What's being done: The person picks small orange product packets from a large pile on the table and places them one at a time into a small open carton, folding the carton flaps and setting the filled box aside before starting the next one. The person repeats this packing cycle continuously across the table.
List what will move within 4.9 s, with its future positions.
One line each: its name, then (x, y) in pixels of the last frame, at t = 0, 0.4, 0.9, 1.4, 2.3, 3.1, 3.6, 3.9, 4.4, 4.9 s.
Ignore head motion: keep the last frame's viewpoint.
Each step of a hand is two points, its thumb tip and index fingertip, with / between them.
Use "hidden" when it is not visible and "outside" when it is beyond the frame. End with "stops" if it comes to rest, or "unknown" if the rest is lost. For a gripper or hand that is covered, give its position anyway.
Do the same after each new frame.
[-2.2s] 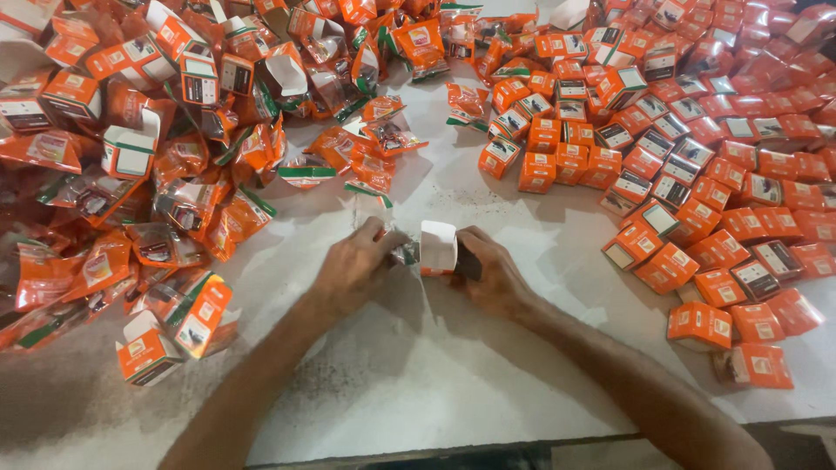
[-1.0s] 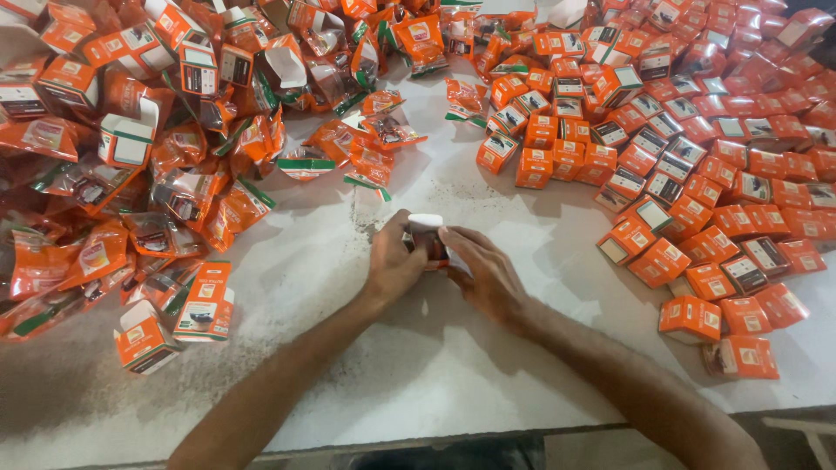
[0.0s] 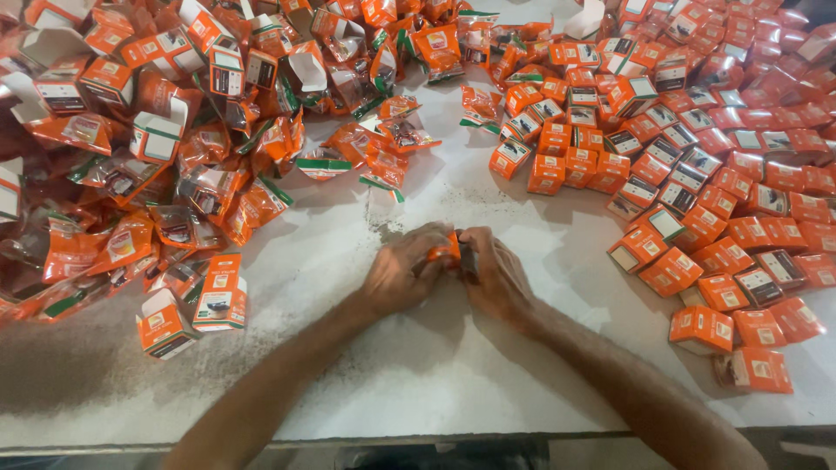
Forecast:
small orange carton: (447, 252) (451, 249) (516, 177) stops
small orange carton: (157, 136) (157, 136) (163, 117) (478, 235) (453, 252) (465, 242) (473, 236) (438, 241) (457, 260) (452, 254)
orange and green plastic packet: (384, 172) (384, 172) (384, 172) (384, 172) (437, 240) (392, 176) (400, 219) (381, 234) (444, 242) (439, 241)
left hand: (437, 261)/(440, 241) (436, 290)/(446, 265) (193, 127)/(105, 82) (448, 274)/(459, 229) (437, 267)/(433, 246) (382, 189)/(395, 160) (413, 222)/(410, 217) (388, 267)/(403, 235) (435, 273)/(441, 259) (436, 247)/(436, 235)
right hand: (456, 268)/(468, 236) (453, 274)/(450, 226) (475, 235)/(492, 183) (455, 267)/(465, 219) (453, 282)/(453, 238) (444, 275)/(449, 221) (459, 255)/(472, 218) (452, 266)/(450, 229) (450, 278)/(444, 241) (453, 279)/(446, 242)

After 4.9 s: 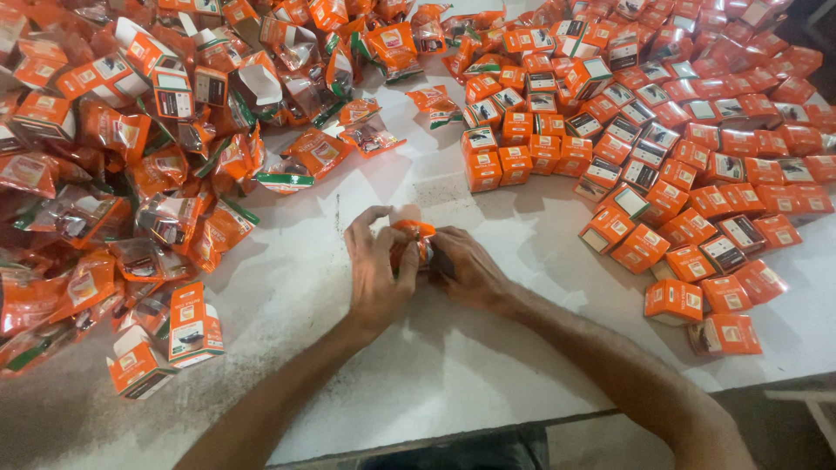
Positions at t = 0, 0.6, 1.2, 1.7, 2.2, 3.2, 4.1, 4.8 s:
small orange carton: (426, 253) (415, 251) (428, 252) (420, 253) (410, 253) (412, 255) (422, 254) (487, 189)
small orange carton: (138, 366) (138, 366) (138, 366) (138, 366) (138, 366) (138, 366) (138, 366) (127, 379)
left hand: (410, 247)/(408, 236) (406, 231)/(399, 221) (418, 261)/(429, 234) (415, 259)/(413, 238) (399, 264)/(385, 227) (409, 255)/(409, 248) (409, 268)/(409, 260) (222, 318)/(195, 295)
right hand: (432, 277)/(420, 241) (434, 270)/(424, 224) (424, 270)/(424, 224) (429, 274)/(426, 232) (427, 277)/(423, 231) (429, 276)/(425, 255) (427, 272)/(432, 235) (415, 264)/(427, 209)

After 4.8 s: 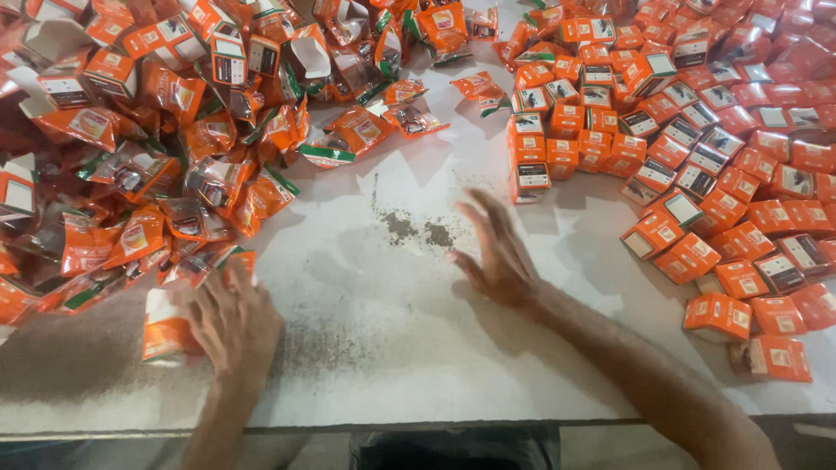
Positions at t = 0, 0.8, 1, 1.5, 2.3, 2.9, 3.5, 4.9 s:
small orange carton: (528, 149) (528, 149) (528, 149) (528, 149) (528, 149) (528, 149) (528, 149) (534, 127)
small orange carton: (530, 181) (530, 181) (530, 181) (530, 181) (530, 181) (530, 181) (530, 181) (544, 156)
small orange carton: (235, 274) (450, 245) (449, 248) (459, 248) (446, 240) (446, 239) (458, 248) (588, 165)
small orange carton: (170, 330) (164, 415) stops
orange and green plastic packet: (325, 150) (318, 154) (362, 198) (450, 249) (446, 238) hidden hidden hidden
left hand: (256, 284)/(234, 259) (342, 177)/(337, 145) (376, 199)/(365, 182) (438, 270)/(450, 239) (446, 239)/(437, 235) (440, 229)/(446, 228) (455, 267)/(458, 229) (486, 391)/(474, 378)
right hand: (448, 251)/(466, 196) (456, 275)/(459, 212) (453, 273)/(452, 230) (455, 272)/(451, 239) (458, 268)/(468, 216) (457, 264)/(449, 227) (463, 264)/(473, 231) (543, 179)/(554, 138)

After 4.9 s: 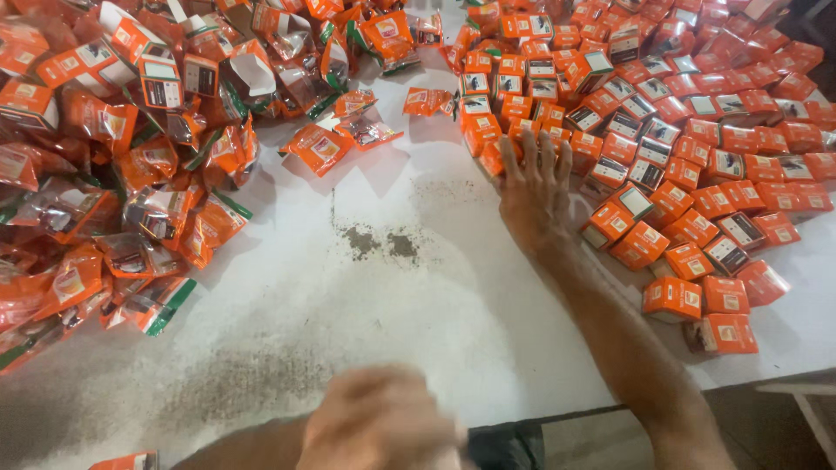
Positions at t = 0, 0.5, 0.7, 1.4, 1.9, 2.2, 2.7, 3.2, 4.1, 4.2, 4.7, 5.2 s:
small orange carton: (161, 82) (161, 82) (161, 82) (161, 70) (445, 210) (412, 244) (425, 259) (412, 247) (395, 247) (395, 249) (408, 254) (418, 257)
orange and green plastic packet: (317, 148) (317, 148) (317, 148) (317, 148) (317, 148) (345, 164) (414, 272) (399, 247) (396, 255) (394, 254) hidden hidden
right hand: (498, 179)/(505, 138) (497, 178)/(505, 135) (497, 178)/(506, 135) (487, 184)/(510, 137) (434, 236)/(442, 197) (419, 269)/(414, 224) (420, 282)/(417, 250) (420, 274)/(415, 240) (415, 274)/(404, 236) (415, 277)/(401, 240) (423, 276)/(419, 247) (423, 276)/(431, 244)

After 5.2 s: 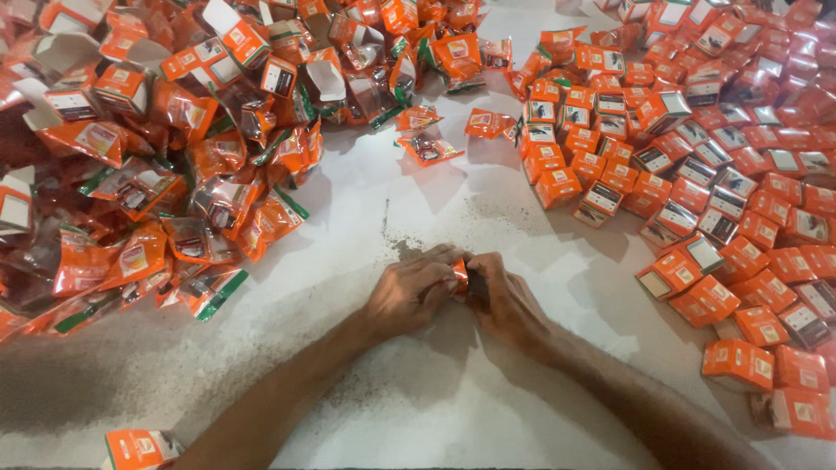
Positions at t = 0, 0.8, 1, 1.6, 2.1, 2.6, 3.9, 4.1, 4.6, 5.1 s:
small orange carton: (140, 450) (140, 450) (140, 450) outside outside (17, 208) hidden hidden hidden hidden
small orange carton: (462, 277) (469, 276) (470, 278) (538, 203) stops
small orange carton: (243, 38) (243, 38) (243, 38) (243, 38) (243, 38) (243, 38) (297, 88) (373, 134) (398, 125) (398, 125)
heap of orange packets and empty cartons: (209, 138) (209, 138) (209, 138) (209, 138) (209, 138) (205, 143) (272, 163) (317, 193) (311, 185) (301, 160)
left hand: (449, 283)/(450, 275) (450, 300)/(452, 283) (447, 303)/(462, 280) (192, 389)/(158, 380) (119, 383)/(33, 366) (102, 268)/(36, 260) (279, 57)/(254, 26) (359, 104)/(347, 86) (416, 405)/(424, 328) (312, 238)/(316, 225)
right hand: (462, 296)/(475, 266) (470, 294)/(476, 255) (464, 297)/(470, 246) (459, 291)/(464, 248) (454, 302)/(450, 261) (450, 304)/(449, 264) (450, 314)/(447, 288) (454, 318)/(442, 284) (455, 299)/(485, 239) (351, 262)/(385, 190)

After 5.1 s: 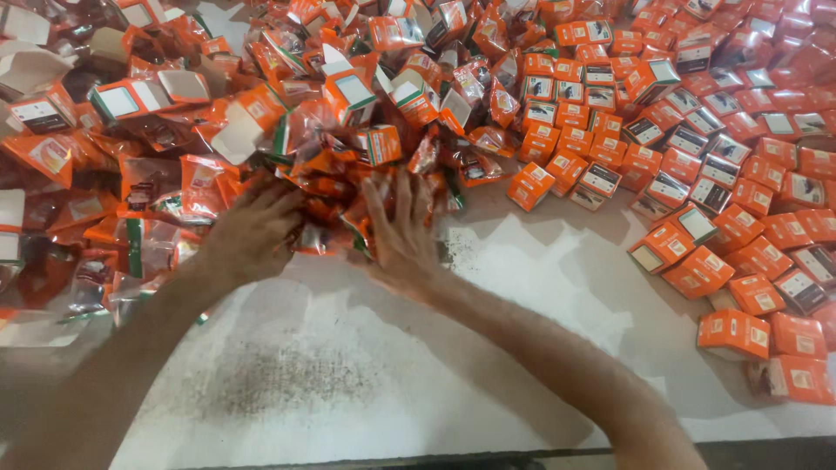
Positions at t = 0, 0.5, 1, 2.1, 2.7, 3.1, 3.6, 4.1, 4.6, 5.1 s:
small orange carton: (349, 91) (341, 88) (506, 246) (486, 293) (477, 302) (466, 297) (459, 291) (456, 291) (472, 294) (473, 258)
orange and green plastic packet: hidden (396, 229) hidden (371, 188) (407, 290) (462, 305) (457, 302) hidden hidden hidden
left hand: (300, 231)/(303, 218) (367, 105)/(358, 80) (432, 205)/(434, 158) (415, 234)/(411, 198) (420, 304)/(411, 281) (460, 318)/(461, 290) (455, 295)/(456, 290) (452, 290)/(451, 288) (455, 319)/(465, 297) (442, 284)/(454, 259)
right hand: (342, 254)/(371, 179) (393, 267)/(408, 199) (483, 263)/(487, 233) (455, 306)/(458, 263) (461, 323)/(463, 282) (468, 336)/(459, 284) (464, 334)/(477, 287) (465, 331)/(465, 296) (474, 326)/(487, 289) (485, 282)/(502, 241)

